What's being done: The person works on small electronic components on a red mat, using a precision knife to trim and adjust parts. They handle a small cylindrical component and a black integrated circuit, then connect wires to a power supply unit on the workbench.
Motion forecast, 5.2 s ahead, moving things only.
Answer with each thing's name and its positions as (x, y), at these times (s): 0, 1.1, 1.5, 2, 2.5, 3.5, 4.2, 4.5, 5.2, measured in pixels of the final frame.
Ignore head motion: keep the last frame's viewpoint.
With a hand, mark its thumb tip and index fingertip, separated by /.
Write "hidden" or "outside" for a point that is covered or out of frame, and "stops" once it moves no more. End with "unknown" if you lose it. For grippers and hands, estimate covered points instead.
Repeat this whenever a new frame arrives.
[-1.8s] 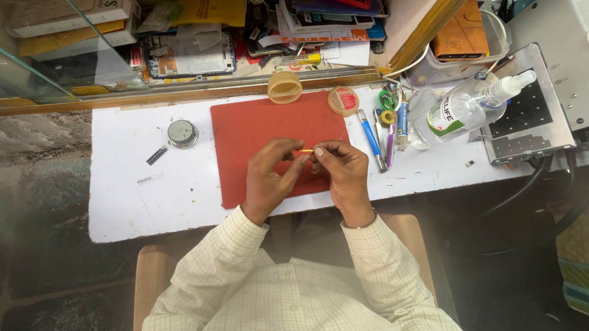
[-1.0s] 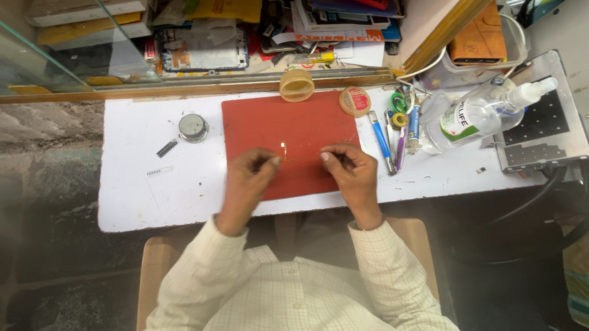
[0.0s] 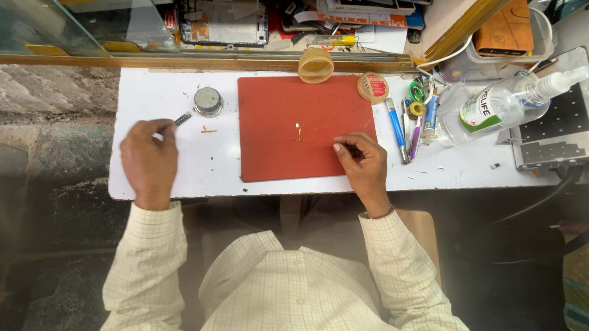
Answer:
black component strip: (181, 120) (188, 123) (190, 125) (285, 140) (305, 135) (307, 135) (308, 133) stops
left hand: (170, 130)/(169, 126) (188, 129)/(178, 126) (188, 128)/(179, 128) (277, 139)/(279, 136) (298, 125)/(305, 127) (299, 131)/(300, 127) (294, 130)/(306, 122) (301, 129)/(306, 123) (304, 134)/(309, 125)
right hand: (336, 145)/(337, 140) (339, 150)/(340, 145) (339, 149)/(340, 145) (326, 146)/(326, 139) (316, 136)/(313, 125) (316, 136)/(314, 125) (322, 129)/(324, 110) (319, 130)/(327, 110) (325, 128)/(331, 114)

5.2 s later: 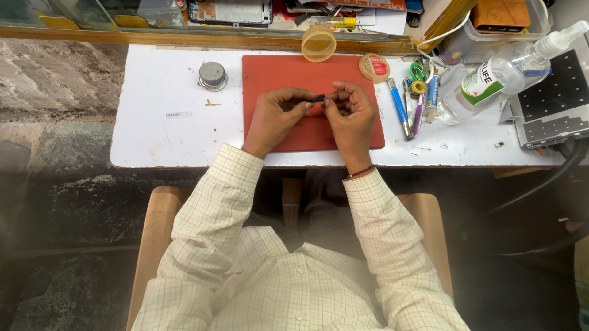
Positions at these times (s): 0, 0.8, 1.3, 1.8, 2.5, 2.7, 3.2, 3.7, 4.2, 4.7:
black component strip: (316, 98) (319, 99) (315, 95) (312, 91) (289, 79) (243, 82) (190, 103) stops
left hand: (307, 105)/(313, 96) (313, 107)/(313, 97) (311, 99)/(313, 93) (307, 97)/(310, 97) (284, 85)/(283, 76) (240, 89)/(240, 80) (190, 104)/(181, 95) (279, 106)/(276, 101) (280, 107)/(278, 106) (280, 108)/(278, 106)
right hand: (328, 99)/(334, 85) (331, 98)/(345, 90) (325, 93)/(324, 86) (320, 93)/(321, 85) (335, 99)/(333, 93) (325, 102)/(324, 97) (320, 106)/(312, 103) (336, 117)/(334, 111) (330, 114)/(334, 115) (335, 105)/(333, 106)

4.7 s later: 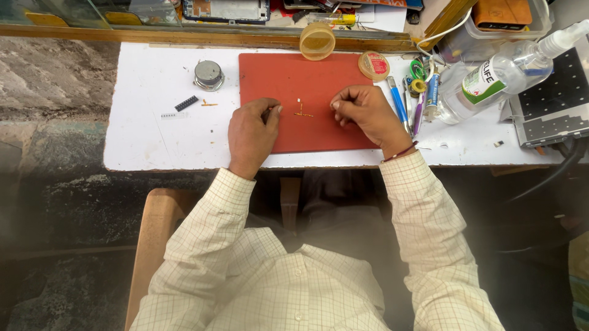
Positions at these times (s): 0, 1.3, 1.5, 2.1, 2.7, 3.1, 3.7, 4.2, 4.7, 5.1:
left hand: (279, 108)/(277, 106) (280, 108)/(278, 108) (281, 109)/(279, 109) (281, 108)/(280, 108) (282, 108)/(279, 108) (282, 108)/(279, 108) (281, 109)/(280, 110) (300, 126)/(301, 116) stops
right hand: (335, 105)/(333, 106) (344, 95)/(337, 100) (343, 96)/(336, 101) (339, 98)/(335, 102) (339, 98)/(335, 104) (341, 96)/(334, 102) (343, 94)/(332, 100) (343, 107)/(337, 105) (345, 115)/(340, 111) (344, 117)/(340, 112)

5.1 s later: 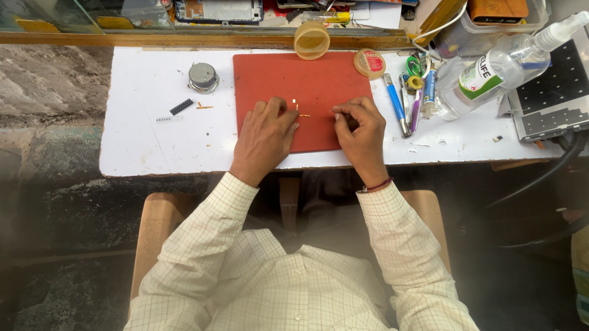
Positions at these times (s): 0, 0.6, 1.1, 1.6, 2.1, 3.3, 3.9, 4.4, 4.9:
left hand: (295, 127)/(294, 114) (297, 128)/(293, 120) (296, 124)/(290, 121) (295, 124)/(290, 122) (295, 124)/(290, 121) (296, 125)/(291, 122) (293, 121)/(288, 121) (311, 138)/(309, 133) (325, 125)/(320, 120)
right hand: (339, 114)/(334, 108) (336, 113)/(333, 108) (328, 114)/(324, 98) (332, 117)/(316, 106) (339, 116)/(329, 111) (341, 130)/(331, 121) (348, 134)/(352, 131) (350, 142)/(356, 140) (351, 143)/(357, 142)

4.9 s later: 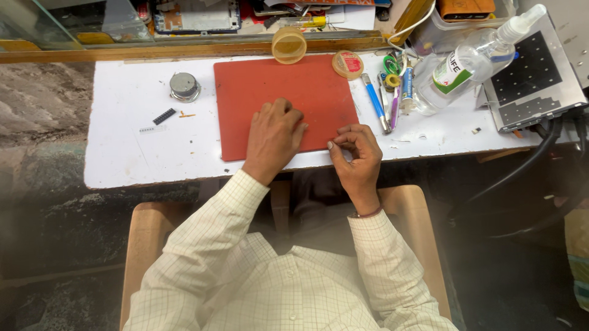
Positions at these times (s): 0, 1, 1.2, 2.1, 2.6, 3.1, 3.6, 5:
flux syringe with blue label: (407, 87) (408, 93) (408, 94) (311, 158) (343, 95) (327, 84) (325, 83) (337, 73)
left hand: (304, 125)/(299, 120) (243, 134)/(239, 131) (252, 139)/(244, 127) (282, 166)/(283, 146) (238, 130)/(235, 112) stops
right hand: (330, 141)/(336, 139) (409, 110)/(420, 99) (411, 120)/(422, 104) (341, 153)/(326, 148) (373, 86)/(374, 88) (351, 72)/(351, 73) (348, 67)/(351, 70) (360, 66)/(367, 64)

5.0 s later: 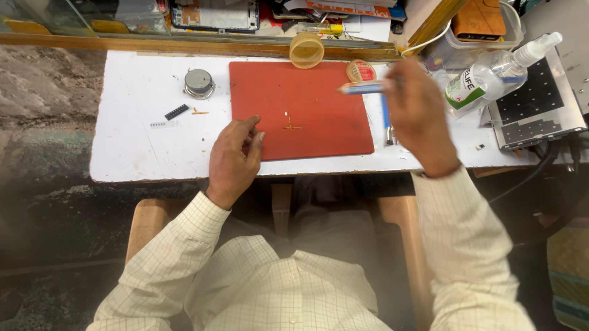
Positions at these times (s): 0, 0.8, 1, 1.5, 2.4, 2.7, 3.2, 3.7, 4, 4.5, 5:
flux syringe with blue label: (364, 87) (424, 123) (422, 121) (419, 117) stops
thin metal needle: hidden hidden hidden hidden (350, 127) (332, 112) (323, 102) (321, 99) (321, 100) (325, 116) (309, 129)
left hand: (262, 136)/(259, 119) (264, 136)/(260, 120) (264, 137)/(261, 121) (273, 139)/(271, 129) (293, 142)/(294, 128) stops
right hand: (385, 81)/(392, 80) (418, 135)/(430, 135) (384, 132)/(383, 122) (383, 152)/(381, 142) (352, 133)/(358, 124) (335, 113)/(338, 108) (331, 105)/(331, 102) (326, 102)/(326, 99) (325, 103)/(325, 100) (329, 121)/(330, 118) (317, 129)/(318, 125)

